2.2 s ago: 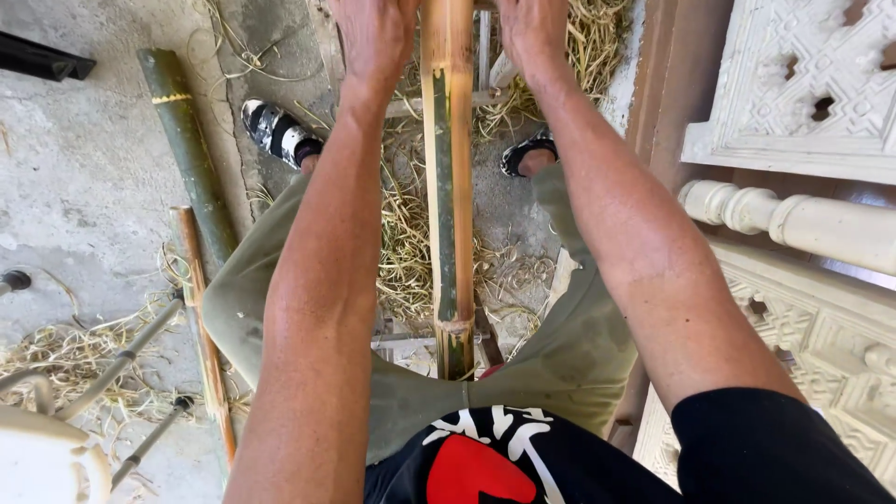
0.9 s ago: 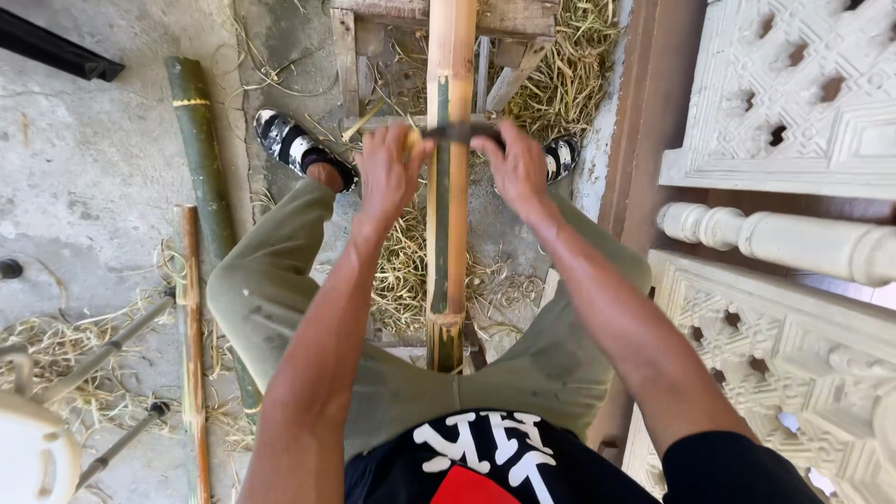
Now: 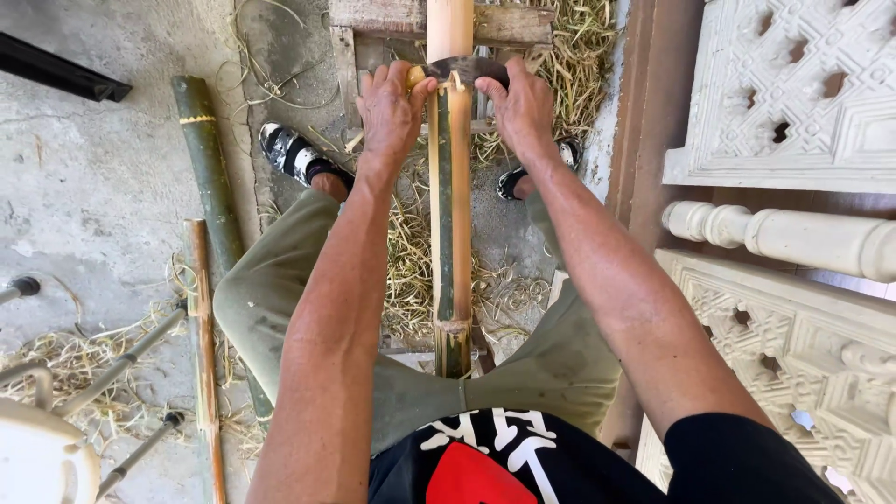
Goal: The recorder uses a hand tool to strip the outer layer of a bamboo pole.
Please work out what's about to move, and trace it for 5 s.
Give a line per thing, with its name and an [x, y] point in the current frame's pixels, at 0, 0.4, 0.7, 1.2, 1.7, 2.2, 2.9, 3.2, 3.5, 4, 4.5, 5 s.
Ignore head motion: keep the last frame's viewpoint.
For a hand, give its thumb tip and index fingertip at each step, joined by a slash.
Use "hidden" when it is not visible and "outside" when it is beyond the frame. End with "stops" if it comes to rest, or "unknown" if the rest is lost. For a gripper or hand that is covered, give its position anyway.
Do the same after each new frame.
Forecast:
curved sickle knife: [459, 69] [452, 146] [451, 308] [464, 56] [471, 220] [453, 274] [321, 208] [343, 190] [293, 192] [309, 223] [448, 146] [454, 126]
thick, mostly peeled bamboo pole: [451, 189] [451, 189] [451, 189] [451, 189] [451, 189] [451, 189] [456, 165] [454, 139] [455, 133] [449, 147] [461, 163] [447, 170]
left hand: [436, 81]/[413, 74] [433, 162]/[412, 149] [429, 307]/[413, 291] [441, 75]/[414, 68] [455, 234]/[432, 219] [414, 308]/[397, 305] [297, 296]/[284, 290] [312, 281]/[292, 277] [277, 287]/[268, 289] [285, 315]/[293, 318] [400, 214]/[385, 218] [425, 134]/[404, 139]
right hand: [478, 74]/[501, 75] [478, 155]/[492, 152] [473, 309]/[487, 316] [480, 71]/[496, 71] [491, 226]/[510, 230] [514, 270]/[518, 268] [436, 268]/[473, 238] [435, 263]/[460, 235] [433, 246]/[454, 224] [429, 251]/[455, 229] [459, 253]/[476, 241] [481, 125]/[485, 124]

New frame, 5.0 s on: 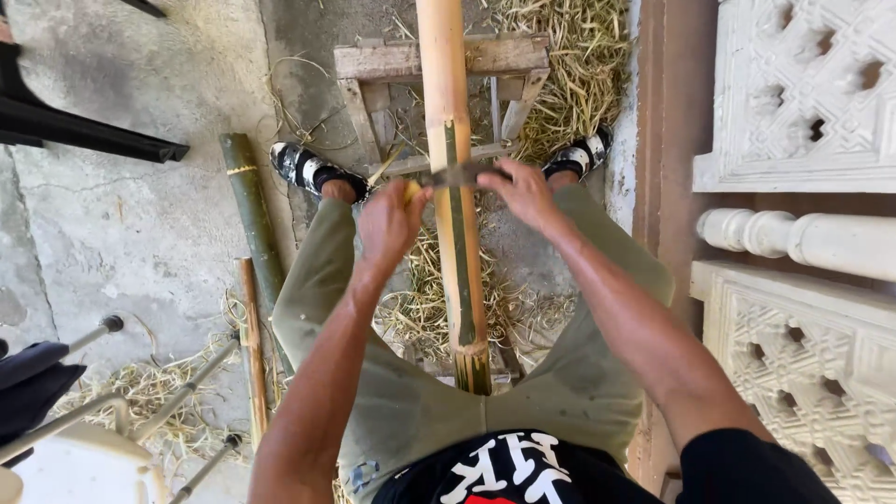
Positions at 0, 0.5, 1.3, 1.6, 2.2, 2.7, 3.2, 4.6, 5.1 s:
curved sickle knife: [455, 175] [459, 94] [462, 316] [454, 147] [462, 175] [470, 306] [443, 137] [449, 275] [439, 84]
left hand: [427, 187]/[408, 191] [432, 109]/[408, 114] [446, 325]/[426, 312] [428, 160]/[409, 152] [439, 183]/[419, 179] [447, 320]/[430, 307] [424, 150]/[403, 146] [431, 292]/[414, 276] [420, 97]/[400, 81]
right hand: [482, 173]/[487, 169] [473, 100]/[493, 101] [486, 318]/[498, 321] [474, 151]/[482, 153] [478, 182]/[490, 181] [491, 314]/[502, 317] [462, 138]/[471, 141] [468, 277]/[481, 281] [453, 93]/[478, 82]

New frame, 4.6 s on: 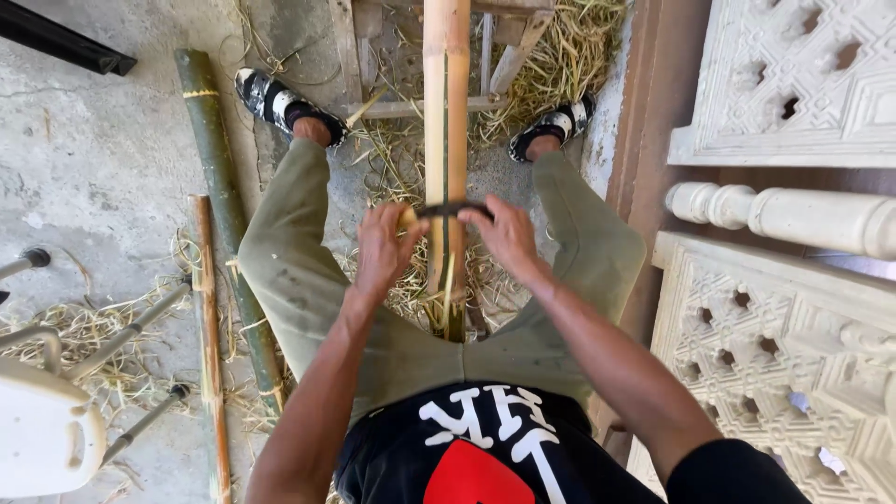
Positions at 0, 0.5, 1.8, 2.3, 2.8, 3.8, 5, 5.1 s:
curved sickle knife: [445, 210] outside [451, 250] [435, 218] [433, 237] [429, 275] [445, 285] [443, 277]
long thin strip of green bamboo skin: hidden hidden hidden hidden hidden hidden [436, 166] [426, 149]
left hand: [427, 225]/[408, 209] [431, 7]/outside [433, 262]/[415, 248] [413, 231]/[399, 225] outside [410, 285]/[395, 285] [421, 303]/[402, 305] [421, 294]/[403, 297]
right hand: [466, 213]/[476, 220] [467, 8]/[491, 3] [469, 257]/[496, 260] [453, 222]/[473, 228] outside [447, 279]/[467, 279] [459, 293]/[480, 296] [460, 280]/[477, 279]

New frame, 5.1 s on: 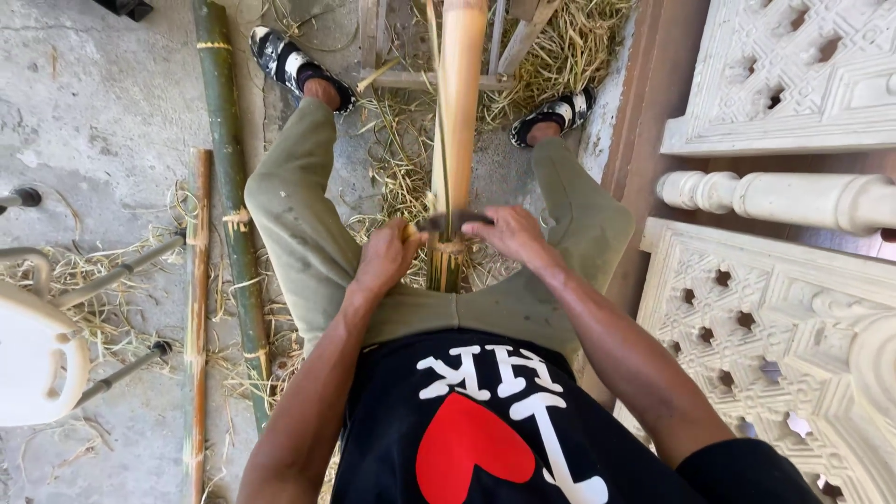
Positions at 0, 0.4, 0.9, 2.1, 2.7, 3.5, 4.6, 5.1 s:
curved sickle knife: [448, 221] [400, 94] [184, 133] outside [448, 174] [442, 228] [447, 211] [450, 211]
long thin strip of green bamboo skin: [440, 112] [368, 115] [302, 167] hidden [351, 163] stops
left hand: [426, 235]/[408, 239] [376, 172]/[361, 175] [243, 191]/[264, 199] outside [429, 177]/[415, 163] [426, 229]/[412, 222] [420, 222]/[405, 227] [430, 225]/[417, 224]
right hand: [465, 224]/[480, 228] [434, 211]/[449, 189] [413, 244]/[433, 253] unknown

